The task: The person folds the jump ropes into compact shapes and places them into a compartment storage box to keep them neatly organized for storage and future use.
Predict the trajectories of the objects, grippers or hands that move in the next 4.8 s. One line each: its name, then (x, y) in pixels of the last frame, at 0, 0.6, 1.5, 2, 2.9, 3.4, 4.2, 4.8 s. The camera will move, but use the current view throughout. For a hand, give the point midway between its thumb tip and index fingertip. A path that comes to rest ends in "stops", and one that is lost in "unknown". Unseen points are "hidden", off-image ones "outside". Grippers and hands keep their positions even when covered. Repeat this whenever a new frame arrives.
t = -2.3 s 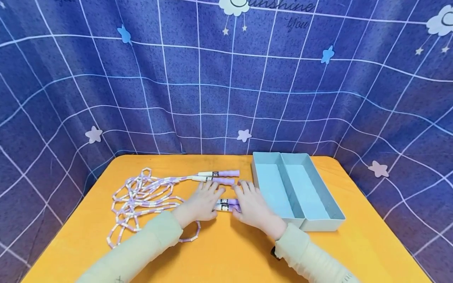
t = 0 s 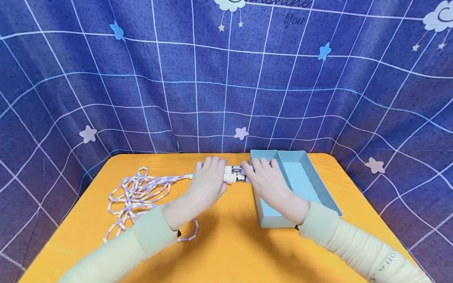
purple and white beaded jump rope: (235, 174) (239, 163) (246, 137) (253, 135) (240, 169) (238, 177) (236, 180) (238, 171)
left hand: (220, 173) (208, 175) (207, 199) (206, 203) (230, 171) (239, 152) (230, 147) (216, 158)
right hand: (243, 167) (257, 157) (282, 136) (289, 134) (264, 155) (256, 166) (251, 170) (262, 158)

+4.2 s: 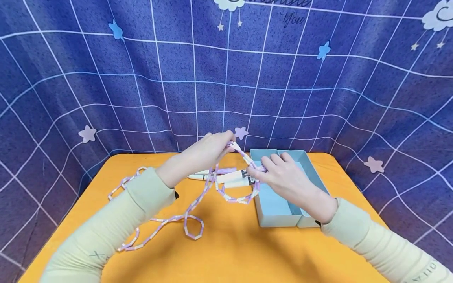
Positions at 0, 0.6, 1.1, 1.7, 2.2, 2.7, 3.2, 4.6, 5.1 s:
purple and white beaded jump rope: (235, 179) (237, 170) (246, 153) (253, 145) (251, 149) (244, 171) (235, 188) (240, 161) (243, 151)
left hand: (229, 147) (215, 158) (211, 176) (219, 200) (231, 200) (228, 170) (224, 150) (217, 169) (225, 178)
right hand: (250, 170) (261, 158) (271, 144) (276, 138) (271, 142) (261, 158) (251, 174) (262, 150) (267, 141)

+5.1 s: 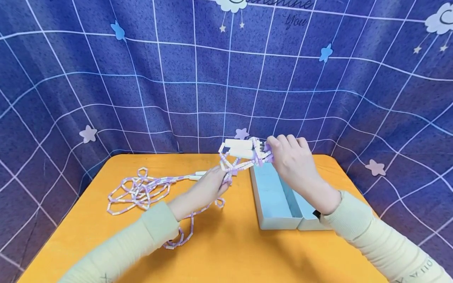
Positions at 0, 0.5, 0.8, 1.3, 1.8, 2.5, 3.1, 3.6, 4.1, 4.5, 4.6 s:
purple and white beaded jump rope: (244, 153) (253, 139) (254, 139) (250, 151) (237, 169) (222, 198) (223, 209) (227, 203) (230, 189) (233, 179) (233, 176)
left hand: (226, 180) (223, 195) (226, 208) (226, 214) (223, 192) (206, 158) (211, 155) (211, 158) (211, 168) (212, 177) (211, 180)
right hand: (268, 143) (277, 132) (275, 133) (267, 144) (250, 160) (236, 185) (234, 191) (243, 188) (243, 177) (246, 169) (247, 166)

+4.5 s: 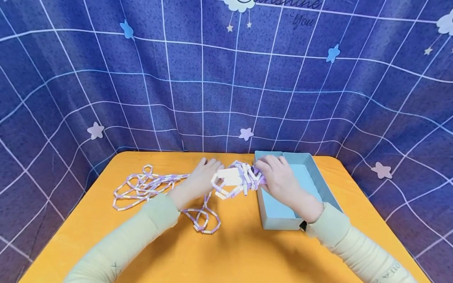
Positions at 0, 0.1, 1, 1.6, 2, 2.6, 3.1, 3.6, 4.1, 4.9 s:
purple and white beaded jump rope: (237, 178) (237, 176) (243, 154) (248, 151) (248, 155) (240, 173) (232, 187) (230, 214) (231, 220) (242, 180)
left hand: (217, 175) (216, 178) (225, 192) (228, 196) (232, 201) (233, 169) (230, 158) (222, 149) (222, 154) (225, 176)
right hand: (251, 169) (252, 165) (264, 149) (268, 147) (265, 149) (252, 163) (248, 174) (239, 191) (237, 196) (253, 167)

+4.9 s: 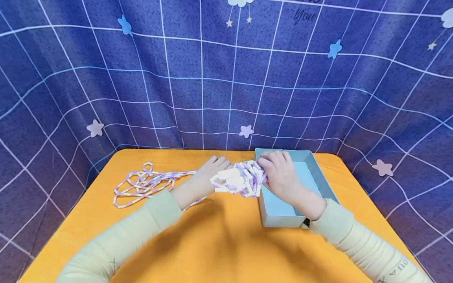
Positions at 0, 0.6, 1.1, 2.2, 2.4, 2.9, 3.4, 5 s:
purple and white beaded jump rope: (241, 178) (249, 159) (254, 152) (237, 184) (232, 197) (234, 204) (239, 208) (245, 167)
left hand: (225, 174) (219, 188) (212, 199) (223, 170) (221, 163) (217, 156) (202, 146) unknown
right hand: (253, 165) (263, 152) (270, 150) (249, 172) (244, 180) (244, 184) (247, 186) (257, 159)

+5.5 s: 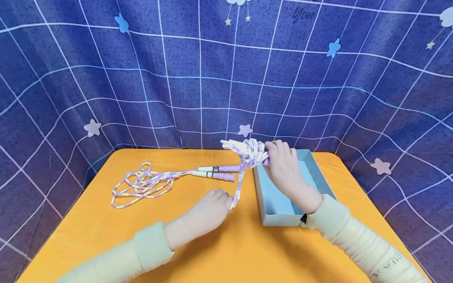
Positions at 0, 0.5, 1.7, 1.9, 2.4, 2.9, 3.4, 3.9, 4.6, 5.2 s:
purple and white beaded jump rope: (248, 153) (249, 156) (239, 206) (238, 208) (239, 208) (242, 206) (246, 199) (248, 201) (253, 186) (255, 164)
left hand: (225, 205) (226, 207) (229, 171) (231, 173) (232, 176) (235, 183) (230, 173) (225, 162) (223, 167) (226, 177)
right hand: (261, 151) (264, 151) (247, 185) (246, 187) (247, 185) (248, 186) (251, 181) (249, 185) (252, 179) (257, 163)

